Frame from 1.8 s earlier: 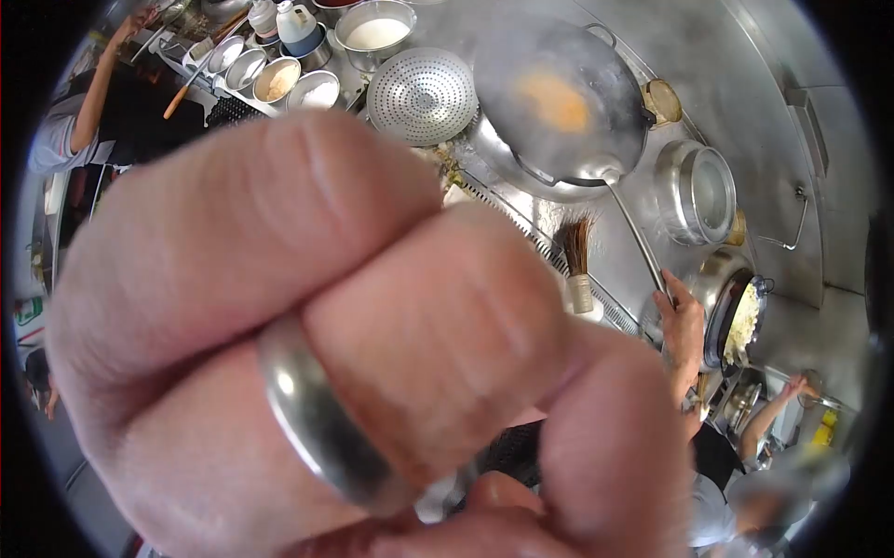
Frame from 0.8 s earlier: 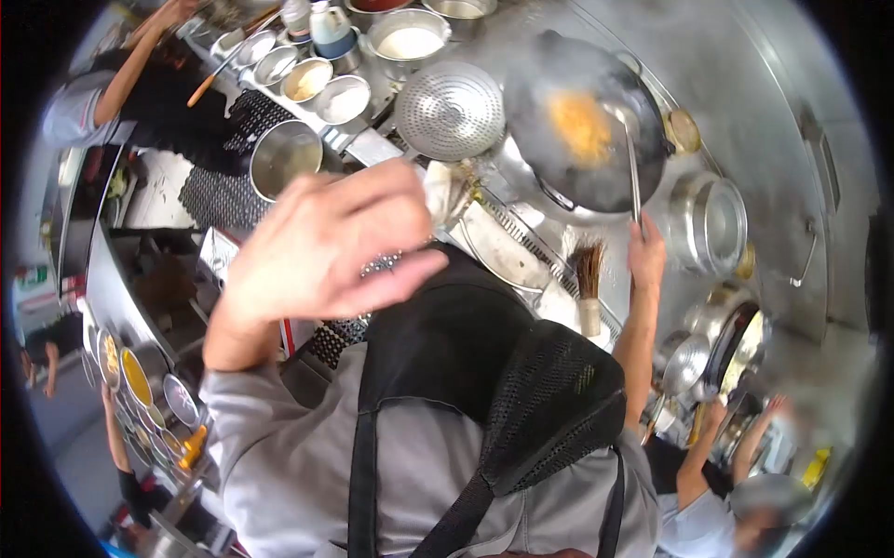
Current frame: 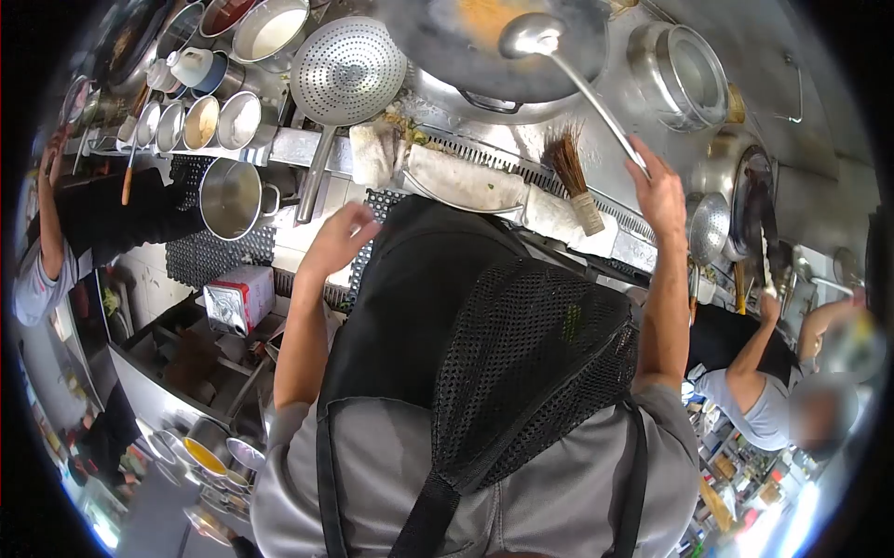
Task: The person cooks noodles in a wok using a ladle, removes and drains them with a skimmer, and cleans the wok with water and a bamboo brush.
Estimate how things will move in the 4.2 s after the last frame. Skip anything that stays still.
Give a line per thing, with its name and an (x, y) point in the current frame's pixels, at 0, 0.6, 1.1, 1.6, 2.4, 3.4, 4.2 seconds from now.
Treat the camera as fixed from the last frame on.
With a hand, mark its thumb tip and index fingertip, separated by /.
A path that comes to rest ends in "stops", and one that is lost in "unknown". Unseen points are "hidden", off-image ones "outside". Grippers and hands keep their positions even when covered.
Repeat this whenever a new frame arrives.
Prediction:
long metal ladle: (581, 86) (648, 176) (631, 168) (622, 169) (675, 192) stops
left hand: (378, 227)/(370, 220) (586, 344)/(625, 298) (548, 447)/(720, 241) (536, 454)/(734, 261) (553, 454)/(791, 265) (544, 498)/(712, 374) (576, 488)/(677, 185)
right hand: (631, 163)/(635, 139) (631, 231)/(642, 222) (615, 225)/(630, 213) (605, 223)/(621, 210) (687, 427)/(629, 289) (703, 441)/(730, 330) (749, 347)/(679, 219)

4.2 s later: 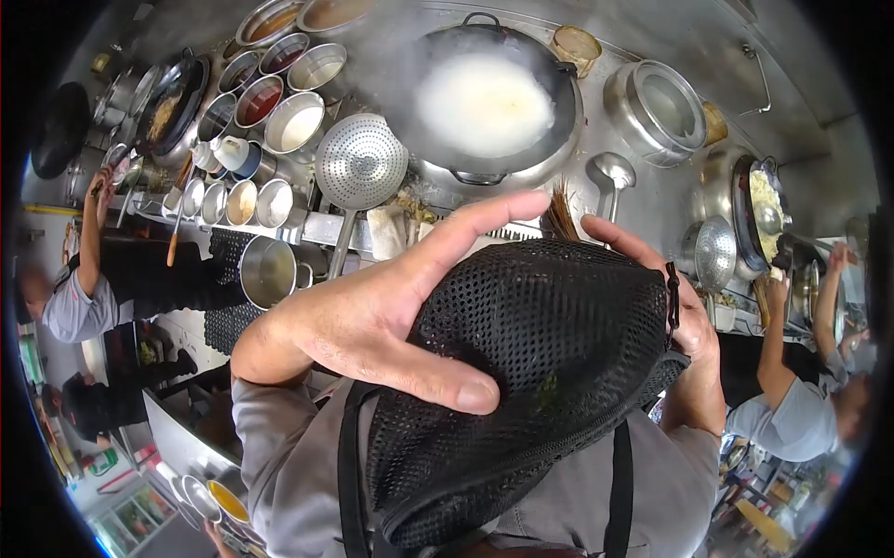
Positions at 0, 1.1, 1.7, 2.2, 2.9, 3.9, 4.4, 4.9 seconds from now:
long metal ladle: (615, 206) (615, 206) (615, 206) (615, 206) (615, 206) (610, 225) (628, 202) (568, 164)
left hand: (476, 419)/(531, 192) (489, 378)/(542, 221) (489, 393)/(551, 281) (484, 390)/(507, 265) (470, 410)/(486, 262) (359, 211)/(355, 203) (371, 237)/(355, 228) (365, 238)/(351, 225)
right hand: (662, 305)/(591, 227) (651, 340)/(573, 252) (639, 330)/(554, 271) (625, 341)/(537, 283) (647, 377)/(597, 290) (613, 249)/(626, 233) (632, 252)/(638, 245) (613, 210)/(606, 183)

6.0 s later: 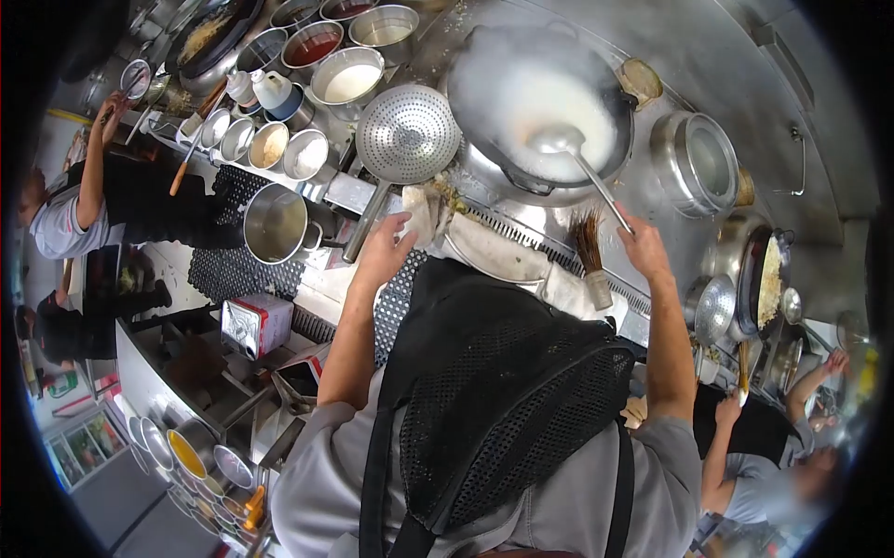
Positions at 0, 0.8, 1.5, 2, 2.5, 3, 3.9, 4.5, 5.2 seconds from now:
long metal ladle: (595, 181) (593, 153) (565, 143) (624, 189) (596, 170) (579, 106) (627, 187) hidden hidden
left hand: (415, 235)/(407, 217) (407, 242)/(400, 226) (406, 250)/(398, 233) (417, 240)/(413, 224) (410, 244)/(405, 229) (397, 261)/(391, 247) (419, 242)/(417, 228) (402, 243)/(399, 230) (409, 245)/(407, 231)
right hand: (623, 232)/(620, 205) (605, 198)/(608, 172) (588, 185)/(587, 160) (655, 236)/(651, 210) (614, 220)/(613, 198) (587, 142)/(590, 124) (665, 244)/(661, 218) (582, 183)/(582, 157) (616, 217)/(617, 192)

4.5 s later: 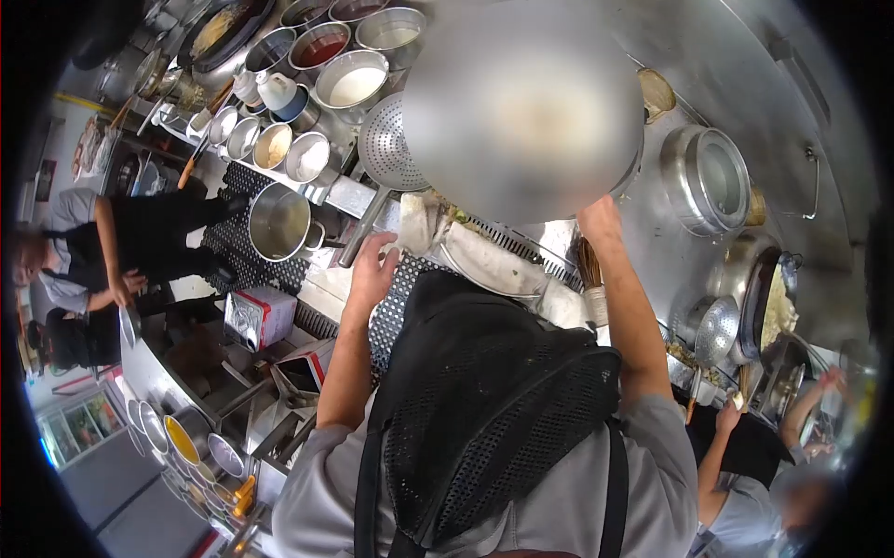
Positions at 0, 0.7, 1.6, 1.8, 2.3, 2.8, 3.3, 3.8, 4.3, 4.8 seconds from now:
long metal ladle: hidden hidden (596, 174) (587, 141) (561, 150) (614, 203) (596, 204) (591, 128) (572, 149) (633, 201)
folded white cloth: (418, 222) (418, 222) (418, 222) (418, 222) (418, 222) (418, 222) (424, 223) (425, 220) (477, 211) (516, 195)
left hand: (396, 252)/(393, 238) (403, 254)/(402, 240) (397, 250)/(395, 236) (385, 252)/(383, 239) (402, 255)/(400, 242) (401, 230)/(385, 206) (420, 231)/(406, 212) (418, 216)/(418, 198) (465, 188)/(477, 189) (522, 184)/(516, 179)
right hand: (583, 198)/(585, 171) (618, 235)/(619, 208) (612, 227)/(612, 204) (602, 190)/(603, 168) (580, 194)/(580, 170) (646, 258)/(644, 229) (626, 260)/(627, 234) (603, 171)/(605, 153) (594, 192)/(593, 167) (661, 252)/(656, 222)

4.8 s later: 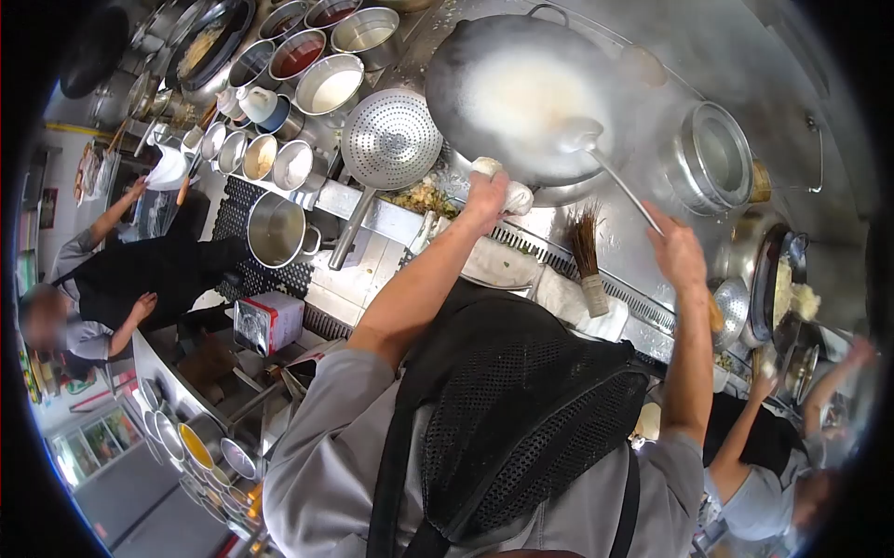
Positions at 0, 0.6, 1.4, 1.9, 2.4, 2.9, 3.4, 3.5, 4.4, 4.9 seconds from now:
long metal ladle: (620, 183) (597, 145) (581, 170) (647, 207) (577, 126) (554, 138) (622, 185) (641, 187) (556, 109) (597, 166)
left hand: (505, 173)/(500, 168) (498, 173)/(483, 173) (498, 171)/(491, 172) (500, 172)/(491, 172) (500, 170)/(486, 168) (500, 169)/(490, 172) (501, 167)/(494, 174) (496, 168)/(496, 176) (498, 170)/(487, 169) (490, 173)/(490, 167)
right hand: (654, 235)/(647, 203) (621, 204)/(618, 176) (613, 219)/(608, 190) (693, 261)/(688, 230) (597, 176)/(599, 150) (581, 181)/(577, 157) (657, 237)/(654, 208) (680, 239)/(676, 211) (570, 151)/(572, 128) (619, 218)/(617, 196)

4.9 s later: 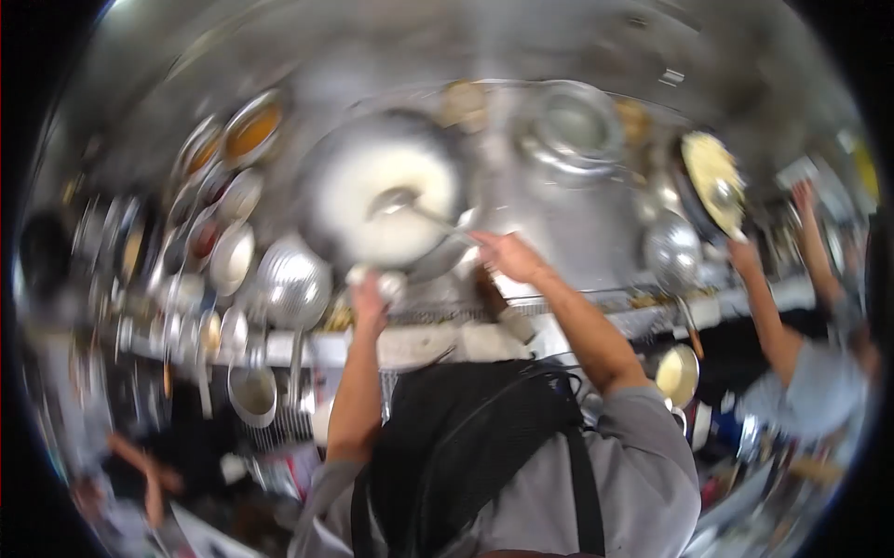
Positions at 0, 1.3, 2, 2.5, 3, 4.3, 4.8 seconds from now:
long metal ladle: (439, 222) (557, 312) (548, 325) (552, 323) (561, 321) (587, 179) (604, 192)
folded white cloth: (377, 283) (330, 331) (326, 349) stops
left hand: (372, 275)/(374, 268) (327, 322)/(327, 309) (328, 353)/(322, 335) (314, 333)/(291, 312) (423, 293)/(417, 264) (601, 157)/(591, 162) (498, 227)/(500, 204)
right hand: (482, 252)/(471, 234) (543, 361)/(561, 335) (533, 367)/(548, 347) (535, 368)/(551, 349) (543, 363)/(561, 349) (573, 210)/(572, 210) (586, 226)/(587, 230)

